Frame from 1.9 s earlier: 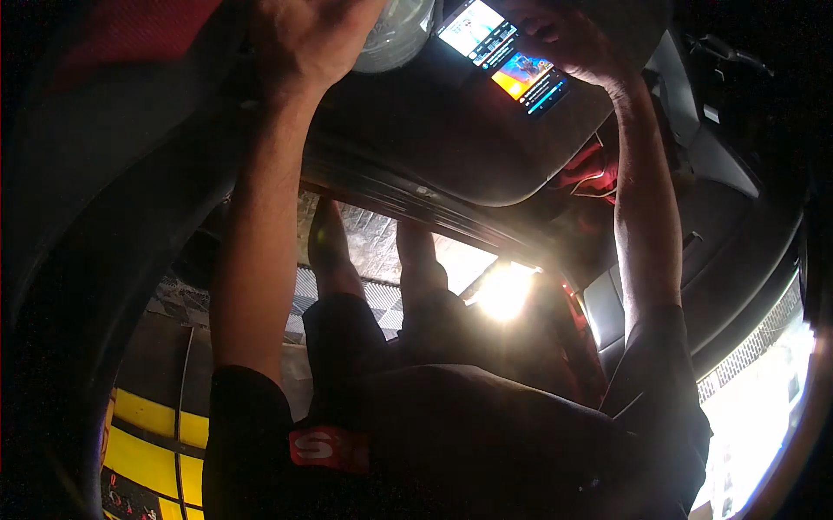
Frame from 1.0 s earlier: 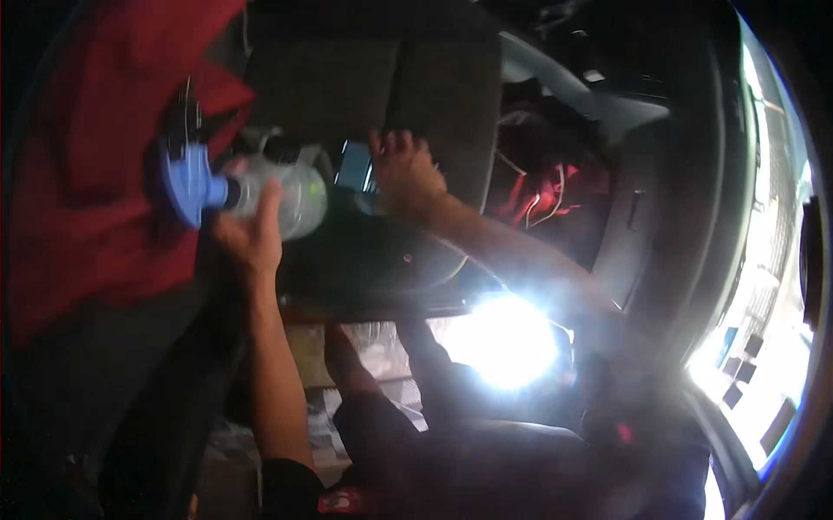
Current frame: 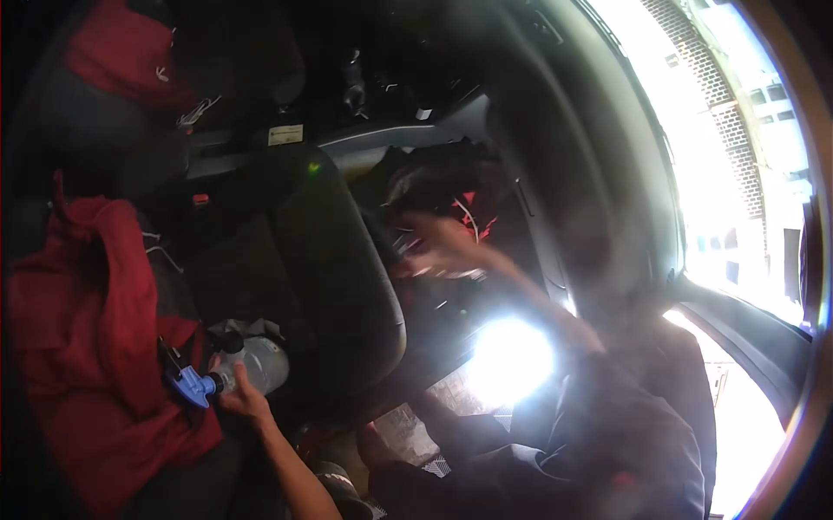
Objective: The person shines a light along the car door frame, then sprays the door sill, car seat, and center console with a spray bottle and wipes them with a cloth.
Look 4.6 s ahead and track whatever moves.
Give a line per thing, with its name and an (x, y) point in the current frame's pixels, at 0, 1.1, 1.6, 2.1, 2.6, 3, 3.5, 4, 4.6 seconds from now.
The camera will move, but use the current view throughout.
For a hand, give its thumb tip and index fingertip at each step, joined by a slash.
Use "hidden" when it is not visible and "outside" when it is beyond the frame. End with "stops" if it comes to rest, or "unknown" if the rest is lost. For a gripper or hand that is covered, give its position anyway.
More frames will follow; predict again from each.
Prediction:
clear spray bottle with blue trigger head: (245, 369) (245, 371) (259, 356) (282, 290) (308, 305) (235, 179) (220, 156) (216, 157) (216, 173)
grey cleaning cloth: (247, 329) (247, 329) (247, 329) (247, 329) (268, 331) (259, 293) stops
left hand: (236, 365)/(221, 357) (241, 364)/(220, 356) (260, 343)/(233, 345) (277, 331)/(252, 322) (276, 355)/(272, 355) (270, 285)/(260, 285) stops
right hand: (410, 266)/(405, 220) (659, 136)/(663, 131) (457, 211)/(455, 150) (252, 258)/(239, 219) (250, 247)/(247, 228) (136, 165)/(152, 159) (155, 160)/(145, 150) (144, 158)/(140, 149) (148, 150)/(158, 144)

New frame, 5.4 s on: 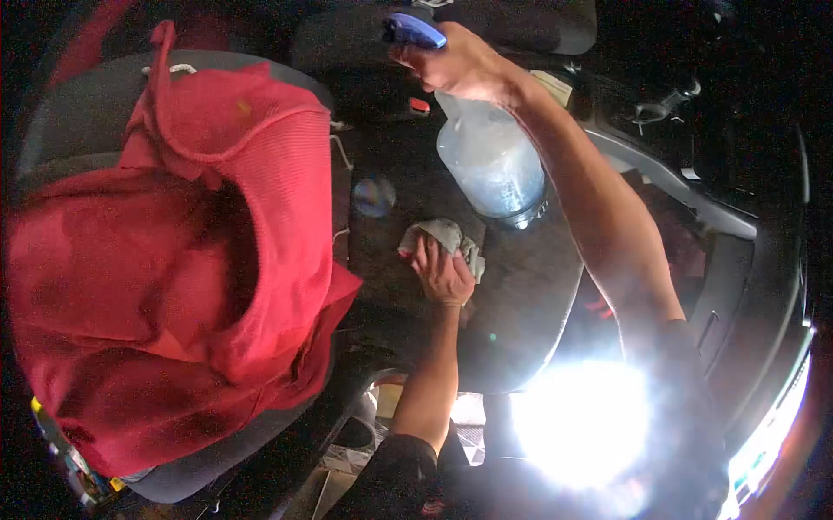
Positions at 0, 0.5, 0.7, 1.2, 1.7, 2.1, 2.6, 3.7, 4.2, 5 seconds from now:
clear spray bottle with blue trigger head: (482, 146) (448, 144) (450, 141) (443, 153) (548, 266) (540, 258) (539, 257) (540, 252) (542, 253) (549, 250)
grey cleaning cloth: (444, 243) (442, 242) (443, 241) (448, 245) (379, 156) (340, 25) (359, 17) (354, 55) (545, 60) (572, 76)
left hand: (459, 250)/(450, 236) (459, 250)/(448, 238) (460, 250)/(447, 236) (461, 251)/(447, 237) (371, 149)/(366, 140) (372, 32)/(365, 31) (417, 41)/(414, 38) (362, 41)/(329, 46) (539, 67)/(537, 58) (532, 72)/(548, 53)
right hand: (399, 60)/(420, 71) (372, 60)/(388, 70) (375, 57)/(393, 71) (368, 58)/(379, 65) (595, 157)/(564, 147) (574, 149)/(535, 144) (571, 150)/(533, 143) (570, 152)/(533, 145) (573, 155)/(535, 148) (578, 158)/(539, 149)

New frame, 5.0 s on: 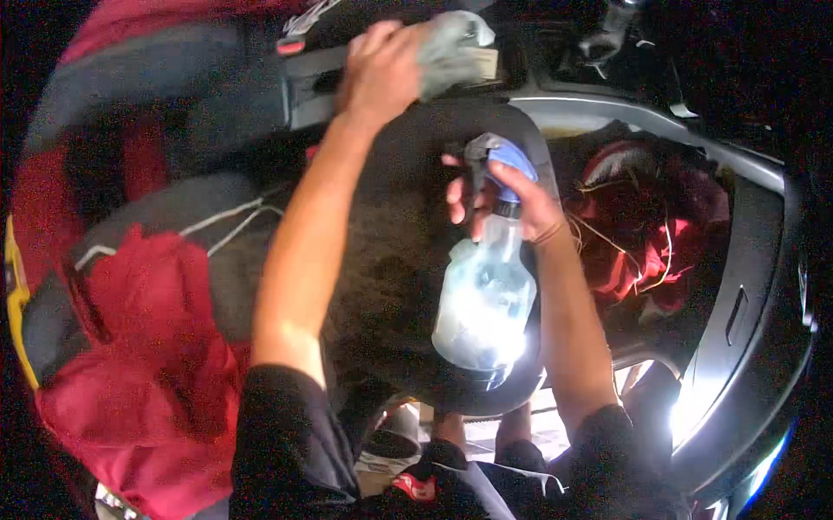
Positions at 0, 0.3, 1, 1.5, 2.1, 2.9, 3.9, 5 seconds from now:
grey cleaning cloth: (449, 52) (407, 73) (448, 54) (404, 56) (350, 60) (311, 86) (350, 68) (360, 82)
left hand: (417, 63)/(427, 31) (400, 71)/(394, 42) (422, 61)/(414, 37) (373, 53)/(359, 28) (337, 101)/(339, 81) (288, 72)/(292, 59) (379, 96)/(375, 82) (388, 102)/(385, 95)

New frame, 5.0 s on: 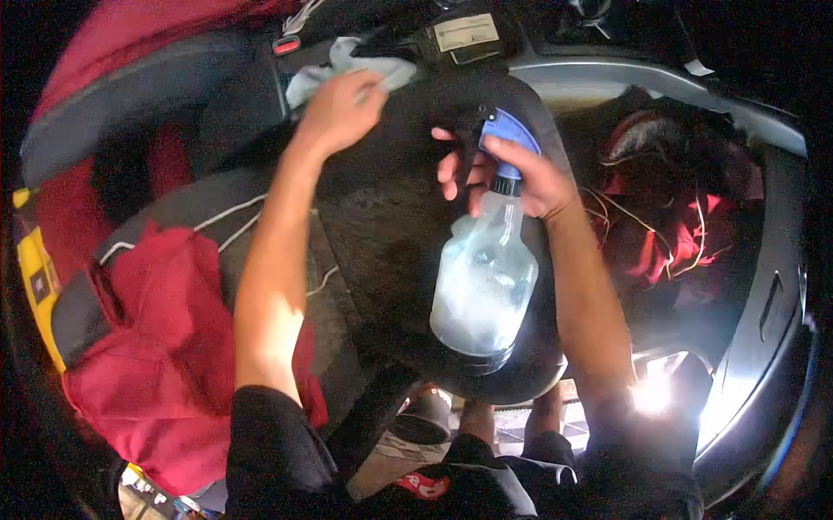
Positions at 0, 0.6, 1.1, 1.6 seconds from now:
grey cleaning cloth: (346, 73) (379, 66) (350, 28) (330, 65)
left hand: (375, 88)/(375, 82) (410, 75)/(415, 67) (363, 25)/(352, 20) (361, 38)/(347, 33)

